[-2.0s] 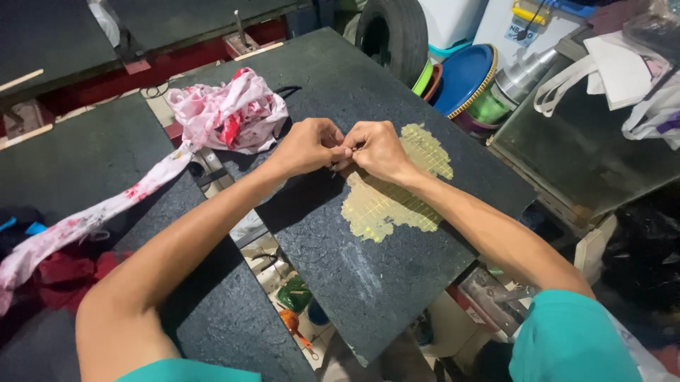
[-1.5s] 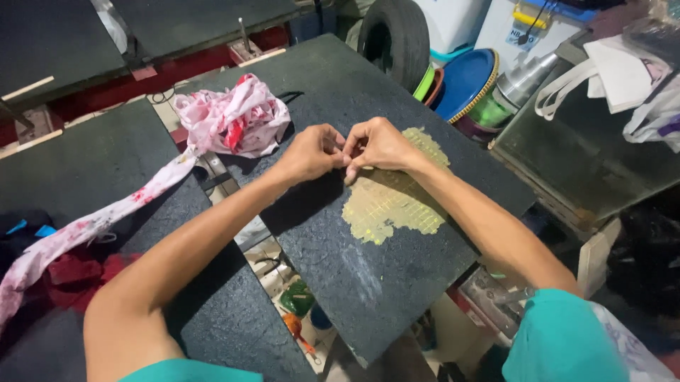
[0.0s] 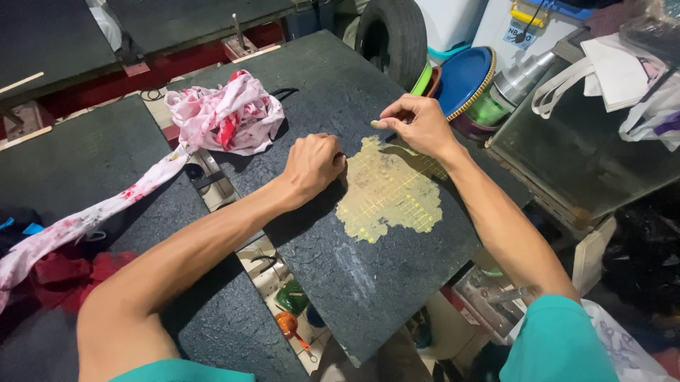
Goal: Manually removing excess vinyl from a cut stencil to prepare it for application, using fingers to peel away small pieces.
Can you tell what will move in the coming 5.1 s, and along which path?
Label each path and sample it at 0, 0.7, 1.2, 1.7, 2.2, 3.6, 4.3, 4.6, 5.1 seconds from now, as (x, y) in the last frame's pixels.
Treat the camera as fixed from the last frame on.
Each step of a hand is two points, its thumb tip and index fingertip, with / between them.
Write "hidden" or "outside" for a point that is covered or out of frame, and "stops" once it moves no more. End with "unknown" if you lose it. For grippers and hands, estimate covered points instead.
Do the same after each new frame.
left hand: (337, 157)/(330, 159) (345, 163)/(338, 157) (339, 160)/(333, 146) (337, 169)/(318, 138) (314, 118)/(300, 114) (317, 127)/(303, 121) (317, 129)/(304, 122) (332, 141)/(332, 135) (332, 150)/(334, 147)
right hand: (375, 125)/(381, 117) (370, 129)/(374, 124) (344, 154)/(342, 157) (340, 165)/(333, 153) (337, 161)/(335, 163) (338, 152)/(338, 153) (340, 159)/(340, 145) (341, 156)/(340, 144) (343, 152)/(338, 142)

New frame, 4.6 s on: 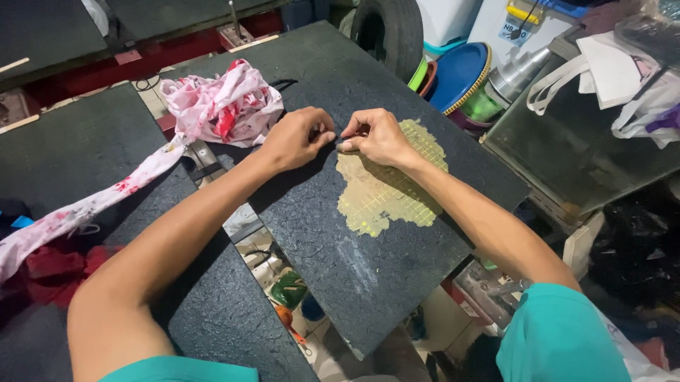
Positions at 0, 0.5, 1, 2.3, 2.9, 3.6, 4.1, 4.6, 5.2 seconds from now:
left hand: (332, 134)/(331, 129) (331, 143)/(333, 141) (331, 142)/(332, 135) (331, 138)/(332, 135) (348, 151)/(342, 145) (341, 143)/(335, 145) (340, 143)/(335, 143) (335, 126)/(337, 130) (357, 145)/(348, 136)
right hand: (340, 150)/(340, 138) (343, 146)/(338, 136) (343, 151)/(337, 134) (345, 137)/(344, 142) (350, 136)/(349, 128) (351, 159)/(354, 139) (353, 146)/(351, 142) (352, 141)/(353, 138) (364, 104)/(363, 93)

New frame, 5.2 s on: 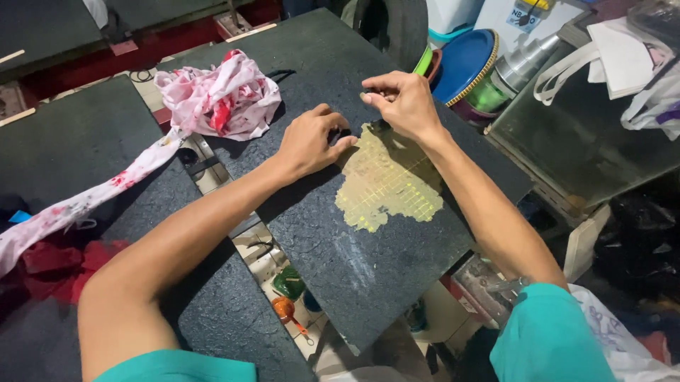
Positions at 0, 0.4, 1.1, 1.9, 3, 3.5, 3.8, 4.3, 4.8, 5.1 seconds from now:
left hand: (355, 138)/(347, 128) (353, 132)/(351, 133) (354, 125)/(347, 125) (326, 92)/(331, 97) (359, 119)/(348, 114) (354, 125)/(352, 125) (357, 121)/(348, 121) (355, 112)/(347, 119) (320, 78)/(323, 89) (318, 78)/(321, 89)
right hand: (363, 95)/(362, 84) (377, 96)/(372, 85) (358, 139)/(357, 120) (353, 135)/(354, 125) (364, 80)/(359, 79) (373, 112)/(372, 92) (369, 125)/(364, 109) (356, 136)/(353, 120) (353, 128)/(355, 122) (350, 123)/(352, 119)

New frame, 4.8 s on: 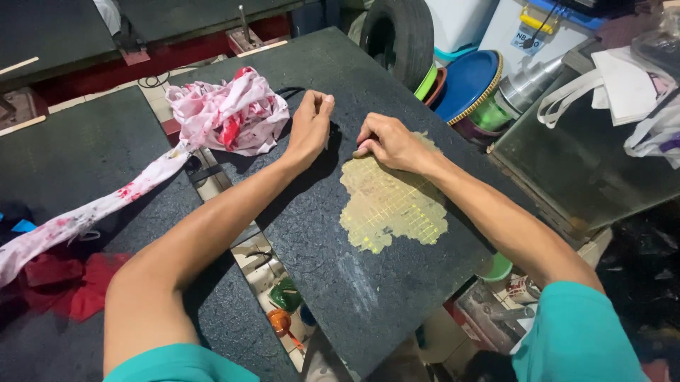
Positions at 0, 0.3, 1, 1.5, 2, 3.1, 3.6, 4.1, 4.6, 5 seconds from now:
left hand: (328, 97)/(330, 107) (326, 97)/(328, 108) (329, 98)/(331, 107) (336, 100)/(334, 112) (363, 155)/(357, 149) (353, 152)/(345, 153) (342, 149)/(339, 153) (347, 145)/(338, 152) (340, 110)/(333, 118) (325, 104)/(318, 112)
right hand: (358, 146)/(361, 141) (355, 141)/(357, 137) (355, 151)/(358, 139) (375, 90)/(383, 86) (374, 132)/(374, 110) (367, 147)/(367, 136) (355, 166)/(352, 146) (355, 159)/(348, 146) (350, 163)/(340, 154) (343, 154)/(344, 154)

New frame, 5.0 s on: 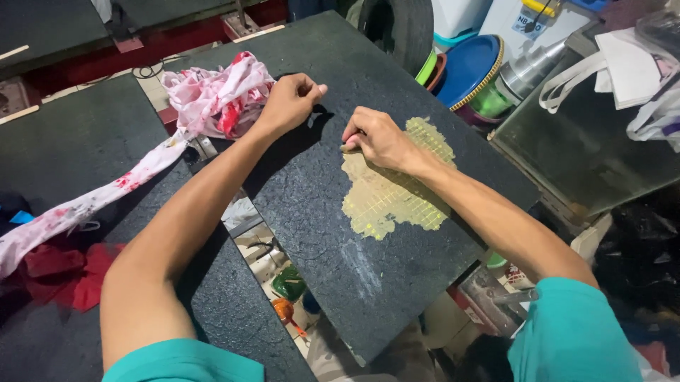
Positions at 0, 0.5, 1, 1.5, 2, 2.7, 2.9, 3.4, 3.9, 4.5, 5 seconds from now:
left hand: (324, 89)/(318, 98) (307, 76)/(294, 87) (331, 93)/(326, 102) (330, 99)/(328, 104) (331, 99)/(328, 104) (333, 102)/(328, 106) (333, 102)/(328, 104) (333, 104)/(328, 106) (332, 105)/(328, 107) (334, 106)/(328, 107) (341, 112)/(339, 113)
right hand: (344, 141)/(345, 141) (349, 130)/(350, 137) (350, 128)/(350, 134) (352, 148)/(343, 139) (347, 152)/(344, 139) (342, 142)/(341, 135) (347, 133)/(345, 122) (348, 132)/(343, 126) (351, 145)/(347, 130) (351, 140)/(351, 127) (376, 90)/(389, 85)

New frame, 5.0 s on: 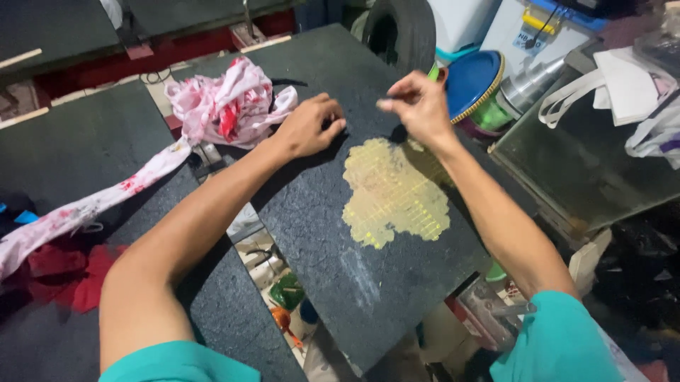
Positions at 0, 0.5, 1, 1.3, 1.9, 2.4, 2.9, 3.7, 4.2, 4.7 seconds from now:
left hand: (344, 121)/(342, 122) (365, 142)/(361, 143) (358, 137)/(351, 133) (359, 134)/(349, 135) (346, 107)/(342, 116) (339, 101)/(339, 112) (336, 102)/(340, 110) (344, 115)/(346, 108) (346, 119)/(351, 116) (353, 137)/(357, 119)
right hand: (378, 102)/(391, 97) (388, 100)/(383, 90) (383, 108)/(381, 100) (369, 146)/(369, 133) (355, 148)/(351, 139) (351, 138)/(352, 139) (351, 132)/(354, 131) (355, 150)/(351, 134) (352, 137)/(355, 129) (354, 127)/(357, 118)

